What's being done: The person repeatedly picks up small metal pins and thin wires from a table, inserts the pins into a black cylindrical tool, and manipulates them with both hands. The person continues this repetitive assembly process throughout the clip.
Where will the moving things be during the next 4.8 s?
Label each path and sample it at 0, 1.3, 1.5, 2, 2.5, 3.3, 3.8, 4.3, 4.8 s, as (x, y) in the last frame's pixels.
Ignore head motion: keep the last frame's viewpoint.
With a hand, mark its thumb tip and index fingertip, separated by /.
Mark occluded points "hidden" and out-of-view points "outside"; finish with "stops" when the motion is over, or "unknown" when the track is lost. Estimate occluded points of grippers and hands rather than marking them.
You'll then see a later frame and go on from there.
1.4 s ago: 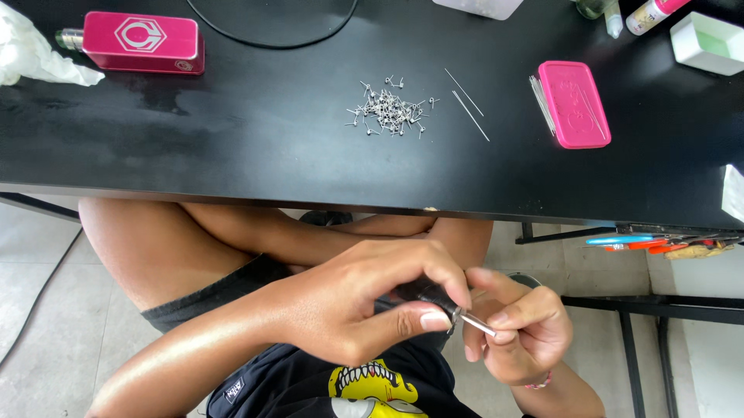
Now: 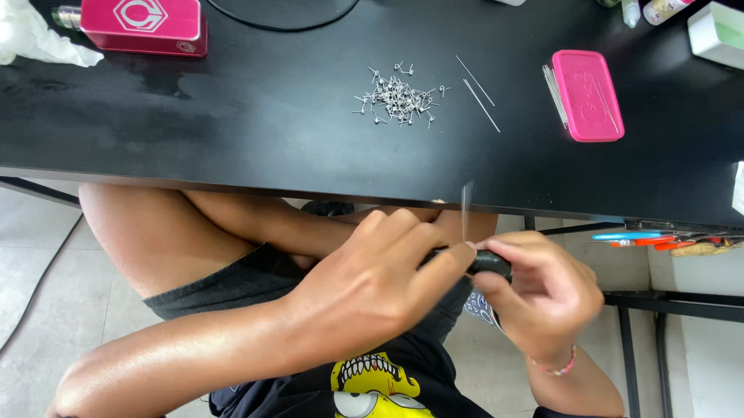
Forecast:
black coiling tool with metal rod: (442, 257) (437, 253) (450, 265) (426, 251) (430, 257) (426, 261) (424, 259) stops
black cylindrical winding cap: (493, 264) (487, 282) (489, 287) (490, 289) (480, 286) (480, 291) (479, 298) stops
thin metal wire: (466, 214) (490, 257) hidden hidden hidden hidden hidden hidden hidden
left hand: (448, 264)/(461, 249) (441, 240)/(438, 260) (434, 240)/(459, 235) (436, 244)/(436, 264) (434, 243)/(453, 244) (437, 252)/(439, 271) (424, 248)/(437, 276) (459, 263)/(432, 265) (429, 249)/(434, 268)
right hand: (476, 277)/(491, 248) (475, 290)/(493, 267) (463, 280)/(482, 272) (463, 284)/(469, 246) (463, 288)/(479, 291) (492, 311)/(462, 245) (494, 275)/(487, 239) (486, 300)/(457, 237) (490, 269)/(478, 230)

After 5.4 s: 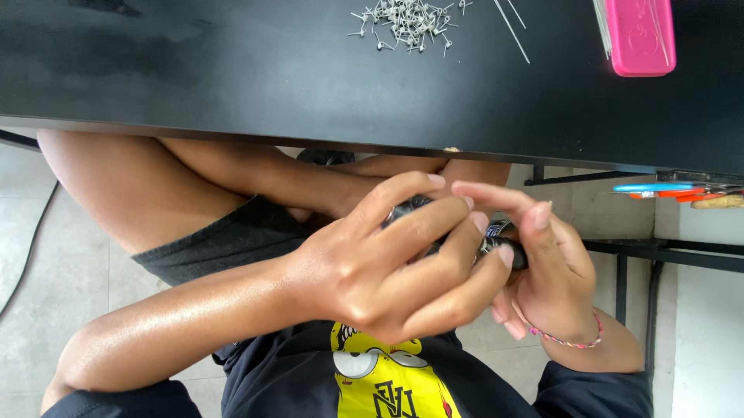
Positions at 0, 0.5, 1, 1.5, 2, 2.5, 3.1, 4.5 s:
black coiling tool with metal rod: (421, 216) (414, 231) (422, 222) (433, 138) (447, 37) (459, 221) (477, 298) (464, 239)
black cylindrical winding cap: (511, 253) (547, 222) (540, 201) (532, 176) (523, 147) (534, 256) hidden (532, 245)
thin metal wire: (511, 30) (511, 30) (511, 30) outside (482, 120) (529, 228) (533, 314) (515, 191)
left hand: (485, 277)/(499, 248) (426, 251)/(426, 197) (445, 243)/(438, 211) (373, 26)/outside (463, 104)/(458, 100) (461, 233)/(448, 209) (465, 287)/(462, 265) (478, 250)/(494, 228)
right hand: (543, 206)/(457, 192) (539, 237)/(562, 215) (465, 239)/(449, 227) (520, 15)/(522, 26) (486, 120)/(488, 143) (567, 231)/(552, 226) (536, 281)/(543, 299) (517, 255)/(536, 237)

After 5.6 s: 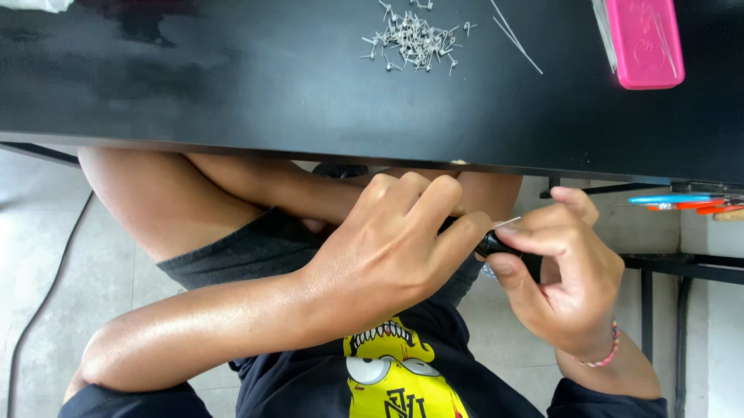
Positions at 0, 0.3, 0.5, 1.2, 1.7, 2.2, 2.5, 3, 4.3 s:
black coiling tool with metal rod: (451, 225) (449, 226) (447, 227) (449, 229) (441, 237) (452, 240) (447, 237) (440, 232) (412, 222)
black cylindrical winding cap: (509, 248) (503, 247) (506, 268) (500, 260) (501, 281) (502, 270) (497, 256) (507, 268) (505, 248)
thin metal wire: (505, 223) (495, 186) hidden hidden hidden hidden hidden hidden (489, 249)
left hand: (462, 214)/(464, 224) (453, 209)/(486, 195) (468, 228)/(454, 248) (447, 218)/(442, 242) (476, 239)/(469, 253) (456, 222)/(473, 228) (450, 222)/(447, 239) (445, 224)/(455, 240) (486, 258)/(508, 247)
right hand: (497, 254)/(505, 242) (486, 251)/(514, 228) (524, 229)/(494, 196) (474, 269)/(501, 241) (521, 249)/(492, 223) (524, 290)/(499, 216) (506, 260)/(535, 223) (484, 263)/(491, 216) (541, 218)/(466, 196)

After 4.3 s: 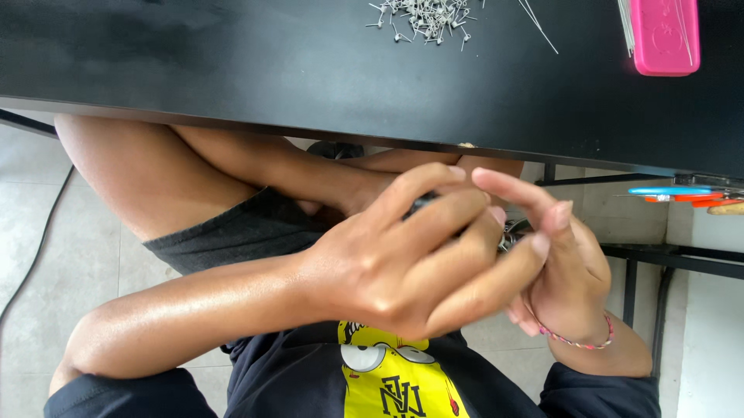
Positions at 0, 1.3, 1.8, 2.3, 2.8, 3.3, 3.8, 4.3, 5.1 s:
black coiling tool with metal rod: (428, 206) (402, 40) (472, 22) (498, 149) (492, 300) (506, 298) (480, 235) (478, 240) (455, 214)
black cylindrical winding cap: (518, 236) hidden hidden hidden (549, 312) (547, 314) (544, 216) (553, 245) (509, 231)
thin metal wire: (532, 14) outside (508, 113) (538, 219) (558, 315) (571, 330) (553, 248) (540, 188) (538, 201)
left hand: (510, 248)/(536, 235) (431, 56)/(395, 19) (500, 91)/(496, 88) (508, 207)/(514, 198) (484, 278)/(472, 263) (499, 281)/(485, 269) (488, 249)/(529, 225) (492, 252)/(513, 230) (492, 236)/(496, 212)
right hand: (561, 205)/(477, 179) (539, 11)/(546, 22) (527, 131)/(520, 144) (543, 225)/(516, 228) (577, 302)/(575, 302) (547, 316)/(558, 315) (576, 196)/(539, 204) (561, 253)/(559, 234) (495, 178)/(504, 252)

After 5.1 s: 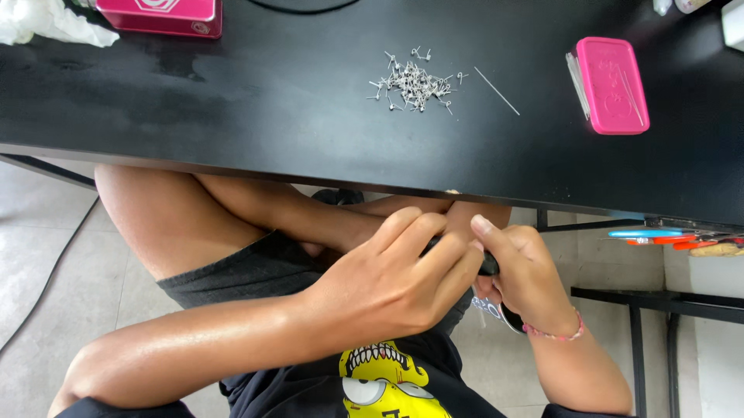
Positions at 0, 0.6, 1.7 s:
black cylindrical winding cap: (488, 264) (498, 278) (490, 278)
thin metal wire: (494, 232) (498, 240) (479, 262)
left hand: (463, 260)/(467, 242) (441, 231)/(443, 252) (433, 232)/(440, 246)
right hand: (473, 219)/(485, 283) (479, 284)/(494, 263) (466, 274)/(474, 240)

